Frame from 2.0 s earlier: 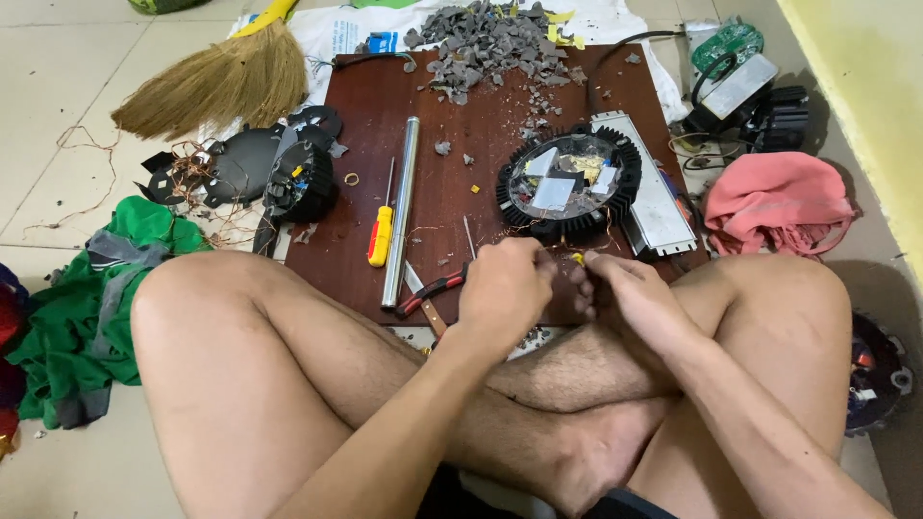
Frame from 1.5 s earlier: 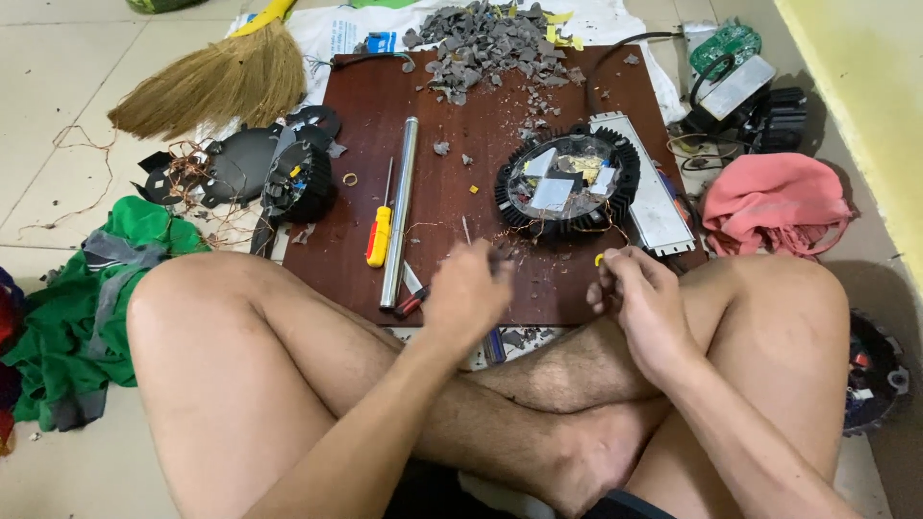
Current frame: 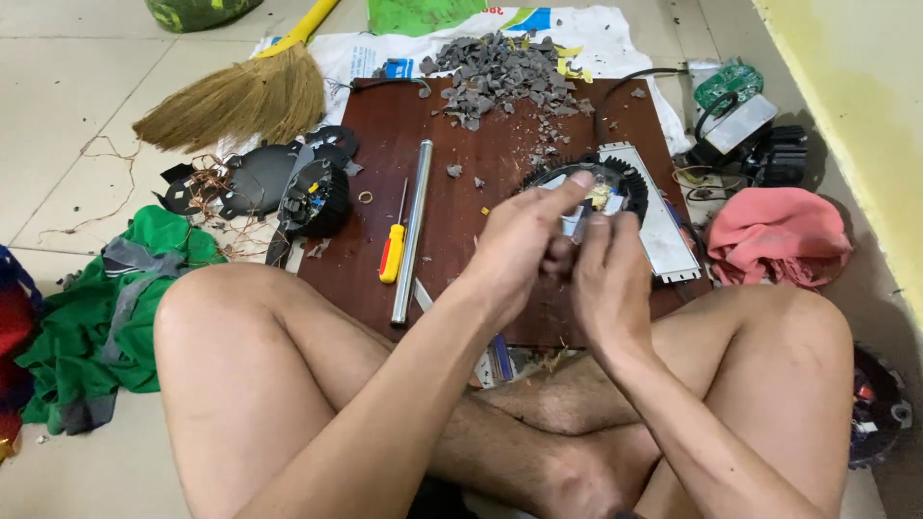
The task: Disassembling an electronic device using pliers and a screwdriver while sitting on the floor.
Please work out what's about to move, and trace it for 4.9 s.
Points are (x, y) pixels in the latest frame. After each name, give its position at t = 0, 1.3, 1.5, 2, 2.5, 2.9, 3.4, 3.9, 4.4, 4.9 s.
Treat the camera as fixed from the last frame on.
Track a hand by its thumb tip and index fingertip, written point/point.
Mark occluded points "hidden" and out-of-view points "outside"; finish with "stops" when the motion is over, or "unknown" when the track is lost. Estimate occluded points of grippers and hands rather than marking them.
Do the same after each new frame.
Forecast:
small yellow transformer core: hidden hidden hidden (520, 222) (557, 282) (542, 297) (531, 302) (366, 231) (394, 231) hidden
tangle of thin copper wire: (565, 257) (556, 270) (557, 280) (521, 294) (391, 250) (211, 172) (212, 192) stops
left hand: (594, 185)/(574, 217) (541, 162)/(554, 211) (551, 178)/(551, 226) (500, 256)/(542, 285) (348, 228)/(377, 247) (157, 147)/(205, 179) (540, 320)/(548, 297) (382, 246)/(381, 227) (401, 252)/(407, 239) (416, 266)/(424, 258)
right hand: (593, 213)/(583, 231) (537, 240)/(535, 249) (534, 243)/(529, 258) (528, 207)/(519, 228) (553, 271)/(552, 279) (536, 293)/(537, 296) (529, 300)/(533, 297) (534, 344)/(546, 342) (558, 336)/(551, 345) (544, 342)/(539, 358)

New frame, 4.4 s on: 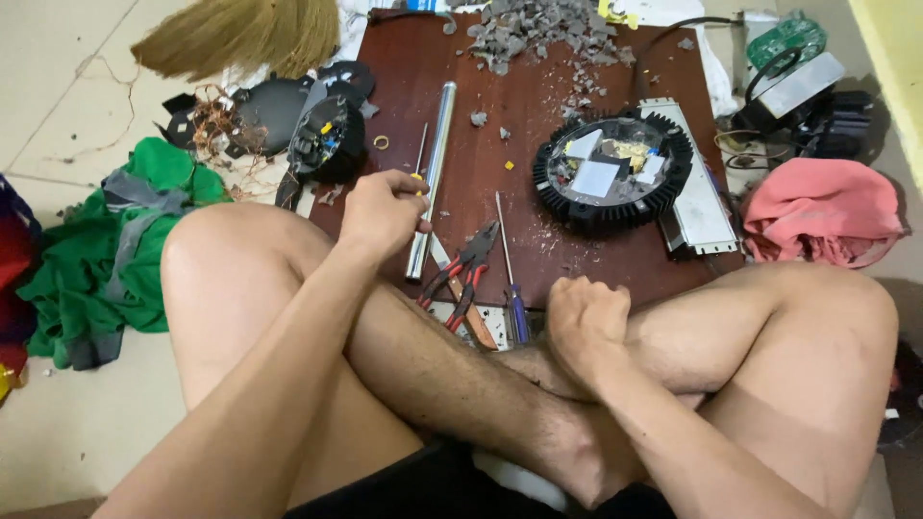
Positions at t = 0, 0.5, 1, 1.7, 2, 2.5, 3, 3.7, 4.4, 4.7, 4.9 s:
round black finned housing with circuit board: (611, 169) (611, 169) (611, 169) (611, 169) (611, 169) (611, 169) (611, 169) (611, 169) (607, 132) stops
blue-handled screwdriver: (509, 270) (509, 270) (509, 270) (509, 270) (509, 270) (509, 270) (509, 270) (475, 236) (476, 241) (483, 235) (477, 224)
red and black pliers: (464, 271) (464, 271) (464, 271) (464, 271) (464, 271) (464, 271) (464, 271) (462, 238) (450, 233) (452, 230) (425, 220)
shiny metal tube: (431, 180) (431, 180) (431, 180) (431, 180) (431, 180) (431, 180) (431, 180) (431, 180) (431, 180) (431, 180) (425, 158)
small yellow transformer core: (417, 179) hidden hidden (565, 262) hidden hidden hidden hidden hidden hidden hidden
left hand: (423, 202)/(429, 188) (438, 218)/(446, 210) (444, 221)/(451, 212) (566, 272)/(566, 255) (538, 244)/(537, 251) (324, 124)/(322, 131) (541, 307)/(496, 302) (470, 250)/(449, 255) (472, 267)/(452, 256) (467, 270)/(456, 260) (466, 264)/(449, 243)
right hand: (579, 301)/(571, 310) (564, 307)/(557, 322) (559, 310)/(564, 314) (563, 255)/(556, 269) (572, 255)/(566, 260) (582, 249)/(574, 248) (567, 261)/(563, 259) (548, 273)/(542, 273) (646, 165)/(651, 174) (546, 290)/(548, 288) (537, 331)/(549, 333)

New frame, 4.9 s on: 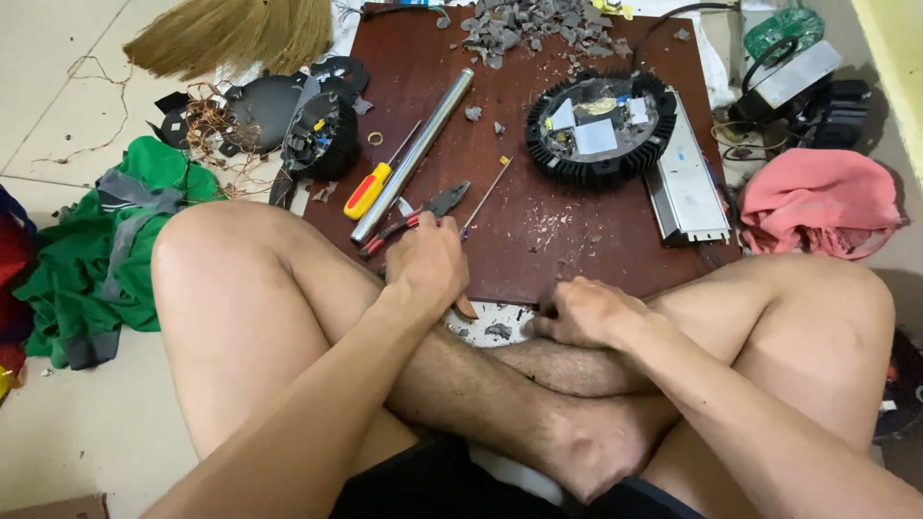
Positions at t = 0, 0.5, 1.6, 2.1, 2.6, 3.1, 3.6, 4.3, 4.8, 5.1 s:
round black finned housing with circuit board: (600, 127) (600, 127) (600, 127) (600, 127) (600, 127) (602, 121) (601, 214) (593, 224) stops
blue-handled screwdriver: (470, 221) (517, 169) (517, 169) (517, 169) (517, 169) (496, 171) (488, 174) (486, 220) (523, 250) (522, 248)
red and black pliers: (418, 218) (429, 212) (439, 205) stops
shiny metal tube: (412, 156) (423, 144) (396, 142) stops
left hand: (460, 261)/(443, 241) (457, 237)/(402, 217) (502, 322)/(491, 317) (513, 272)/(515, 263) (523, 158)/(513, 148) (502, 264)/(487, 246) (475, 243)/(472, 221) (484, 234)/(476, 234) (514, 256)/(523, 263) (514, 246)/(524, 252)
right hand: (531, 327)/(543, 329) (493, 332)/(513, 326) (534, 257)/(525, 268) (517, 273)/(516, 276) (550, 244)/(546, 251) (605, 141)/(619, 170) (628, 224)/(656, 229) (598, 206)/(665, 157) (607, 207)/(668, 171) (621, 198)/(669, 172)

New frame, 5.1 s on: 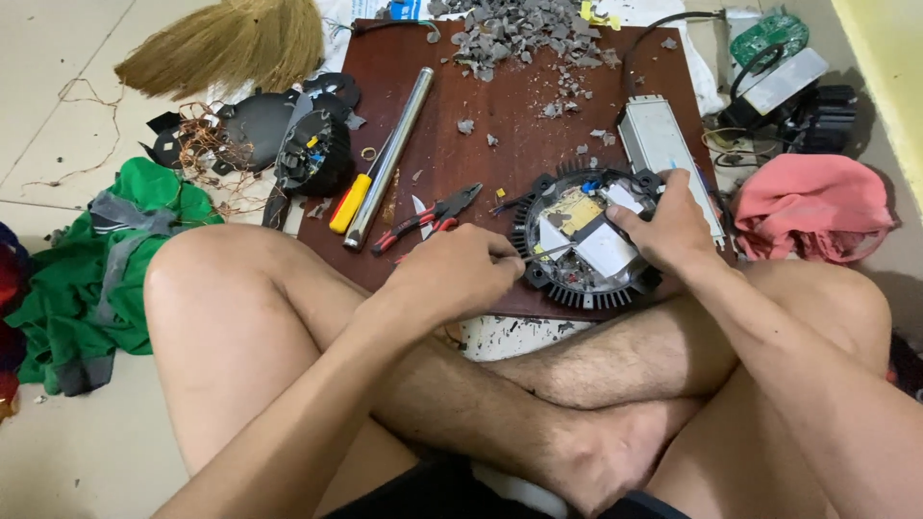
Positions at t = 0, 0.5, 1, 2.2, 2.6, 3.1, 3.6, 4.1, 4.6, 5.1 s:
round black finned housing with circuit board: (590, 236) (596, 238) (589, 241) (605, 240) (601, 239) (585, 255) (583, 258) (580, 243) (589, 250) (581, 240)
blue-handled screwdriver: (519, 262) (517, 274) (506, 296) hidden hidden (554, 287) (547, 285) (537, 279) (574, 278) hidden
left hand: (512, 262)/(521, 267) (504, 274)/(520, 284) (496, 289)/(512, 307) (589, 224)/(585, 230) (582, 260)/(581, 276) (529, 292)/(533, 293) (530, 285)/(529, 293) (517, 273)/(532, 278) (539, 274)/(536, 275) (574, 307)/(579, 315)
right hand: (616, 208)/(663, 181) (640, 205)/(678, 206) (642, 197)/(666, 212) (682, 183)/(684, 196) (674, 201)/(677, 219) (620, 195)/(642, 203) (642, 201)/(642, 211) (622, 188)/(641, 210) (631, 192)/(638, 206) (638, 190)/(649, 205)

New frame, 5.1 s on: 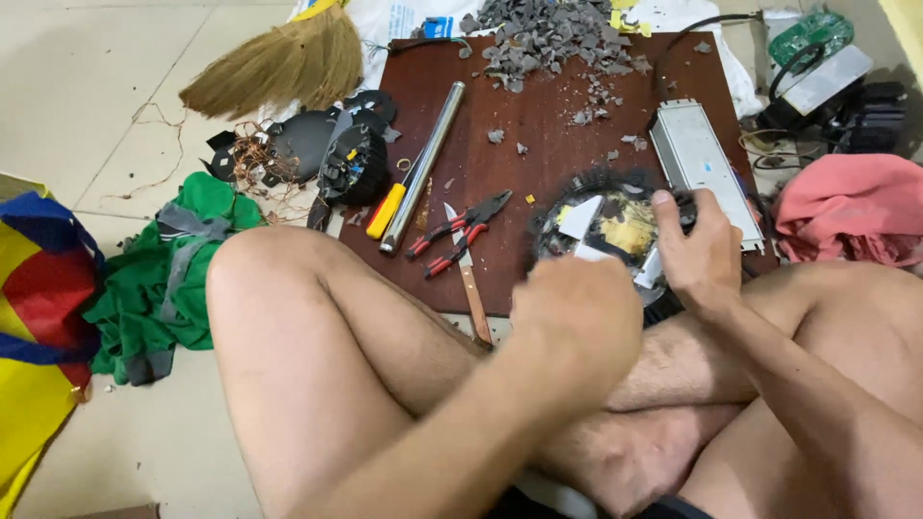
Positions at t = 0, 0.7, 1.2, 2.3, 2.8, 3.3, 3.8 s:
blue-handled screwdriver: hidden hidden hidden (578, 292) (578, 298) (606, 305) hidden
left hand: (604, 305)/(608, 314) (574, 313)/(579, 321) (653, 261)/(643, 278) (569, 292)/(582, 289) (570, 298)/(584, 297) (597, 342)/(609, 325) (659, 330)/(656, 320)

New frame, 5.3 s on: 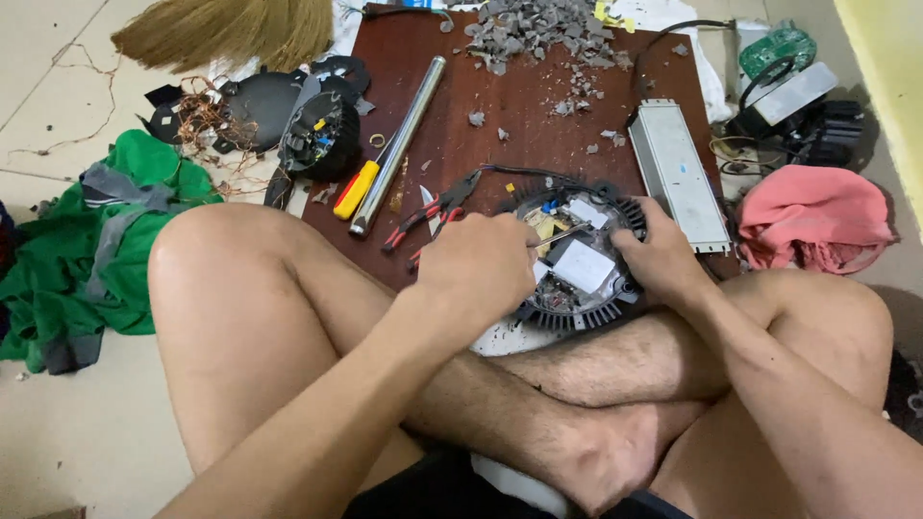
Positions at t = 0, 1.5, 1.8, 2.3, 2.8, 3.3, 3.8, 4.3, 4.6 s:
blue-handled screwdriver: (537, 245) (530, 254) (536, 246) (538, 254) (537, 260) (537, 265) (535, 278) (508, 270) (495, 273)
left hand: (516, 253)/(528, 262) (505, 293)/(522, 282) (514, 283)/(530, 265) (513, 284)/(527, 268) (533, 288)/(547, 286) (530, 308)/(533, 303) (519, 321)/(528, 293) (487, 307)/(493, 291) (451, 242)/(446, 238)
right hand: (610, 232)/(615, 204) (607, 221)/(619, 201) (606, 221)/(617, 200) (604, 221)/(617, 199) (605, 214)/(619, 196) (597, 200)/(617, 189) (568, 224)/(637, 213) (587, 230)/(636, 212) (590, 235)/(636, 228)

